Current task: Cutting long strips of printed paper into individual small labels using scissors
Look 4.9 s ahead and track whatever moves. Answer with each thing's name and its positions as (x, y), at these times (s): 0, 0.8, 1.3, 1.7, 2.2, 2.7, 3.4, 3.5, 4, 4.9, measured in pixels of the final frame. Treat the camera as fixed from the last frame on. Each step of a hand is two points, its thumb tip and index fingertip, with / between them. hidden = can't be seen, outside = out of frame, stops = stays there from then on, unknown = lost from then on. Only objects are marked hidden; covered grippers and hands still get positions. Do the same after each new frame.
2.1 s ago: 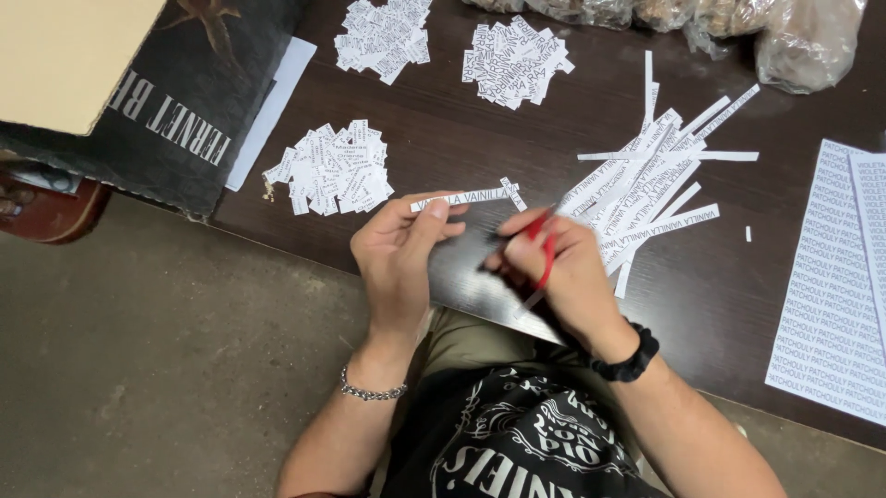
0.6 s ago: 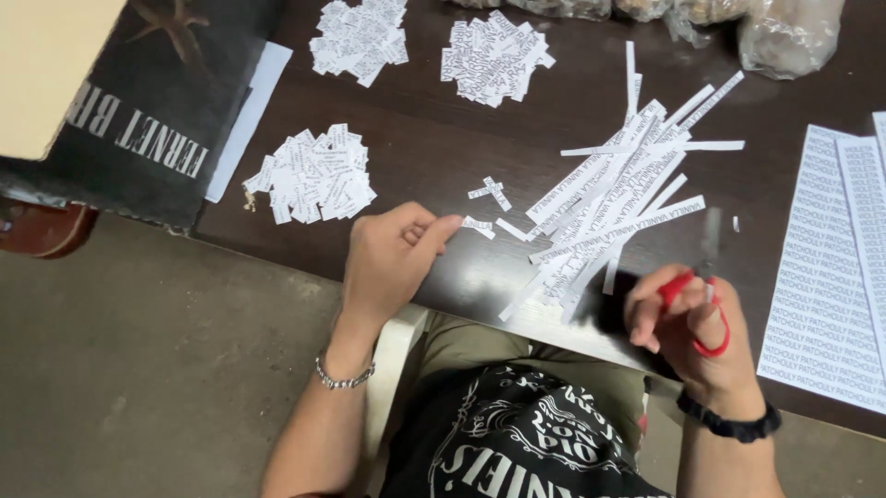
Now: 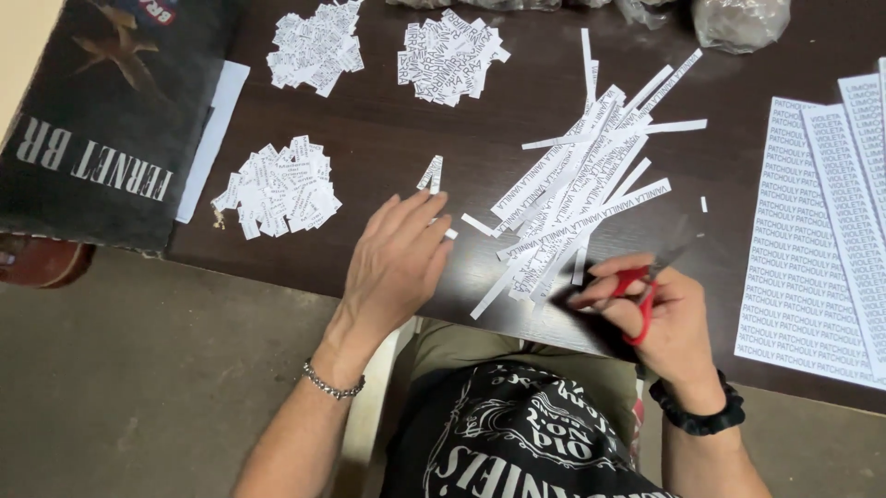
red-handled scissors: (648, 278) (646, 289) (705, 308) (731, 263) (657, 203) (686, 217) (738, 191) (716, 198) (750, 230) (653, 226)
pile of long printed paper strips: (574, 187) (668, 222) (721, 242) stops
long VAINILLA paper strip: (615, 134) (680, 165) (696, 165) (618, 196) (553, 203) (594, 239) (568, 252) (554, 219) (556, 244) (451, 256)
narrow printed paper strip: hidden hidden hidden (680, 214) hidden hidden hidden hidden hidden (658, 219)
left hand: (449, 241)/(449, 217) (485, 223)/(481, 212) (615, 175)/(634, 163) (549, 215)/(582, 176) (467, 172)/(457, 149) (601, 280)/(577, 232) (529, 296)/(519, 302) (515, 270)/(514, 275) (517, 257)/(518, 252) (521, 246)/(526, 257)
right hand: (591, 301)/(593, 271) (615, 336)/(608, 239) (661, 347)/(664, 267) (651, 263)/(685, 198) (580, 227)/(597, 190) (597, 218)/(609, 197) (646, 198)/(673, 166) (642, 203)/(653, 177) (644, 215)/(678, 198) (580, 217)/(596, 205)

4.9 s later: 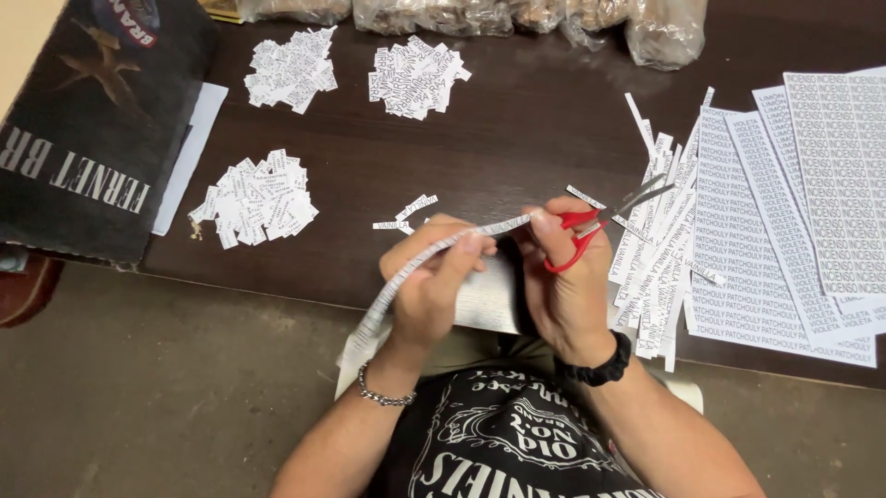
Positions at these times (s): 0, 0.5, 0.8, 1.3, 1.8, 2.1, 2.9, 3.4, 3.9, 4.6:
red-handled scissors: (601, 219) (490, 271) (492, 267) (504, 254) (470, 274) (468, 270) (520, 253) (550, 246) (503, 281) (472, 277)
long VAINILLA paper strip: (422, 259) (384, 233) (388, 240) (377, 240) (409, 239) (398, 244) (372, 240) (408, 257) (378, 230) (419, 250)
left hand: (481, 236)/(487, 247) (429, 230)/(437, 235) (436, 232)/(442, 242) (426, 231)/(436, 237) (455, 232)/(461, 242) (449, 229)/(459, 244) (441, 233)/(445, 235) (485, 263)/(483, 272) (406, 222)/(419, 233) (450, 240)/(457, 243)
right hand: (536, 214)/(550, 203) (459, 319)/(456, 285) (458, 305)/(459, 283) (464, 287)/(468, 280) (438, 315)/(449, 301) (433, 306)/(445, 300) (493, 257)/(472, 255) (494, 265)/(509, 232) (464, 323)/(461, 286) (436, 323)/(440, 295)

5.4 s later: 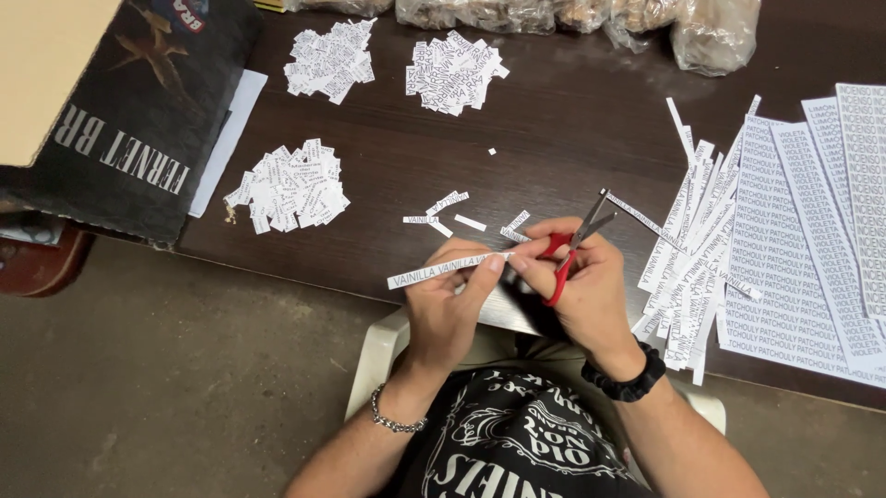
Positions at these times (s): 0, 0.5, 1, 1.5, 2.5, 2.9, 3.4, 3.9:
red-handled scissors: (573, 245) (508, 296) (517, 283) (507, 289) (591, 240) (506, 284) (503, 283) (568, 279)
long VAINILLA paper strip: (450, 266) (435, 235) (478, 259) (478, 257) (475, 241) (492, 239) (494, 240) (455, 232)
left hand: (502, 258)/(502, 262) (460, 235)/(469, 240) (494, 256)/(502, 262) (491, 254)/(500, 259) (456, 245)/(462, 250) (476, 242)/(482, 247) (480, 246)/(484, 244) (471, 234)/(469, 249)
right hand: (512, 263)/(528, 232) (470, 350)/(465, 301) (481, 329)/(481, 303) (469, 330)/(477, 316) (526, 257)/(537, 239) (473, 322)/(472, 298) (465, 319)/(466, 303) (565, 290)/(525, 314)

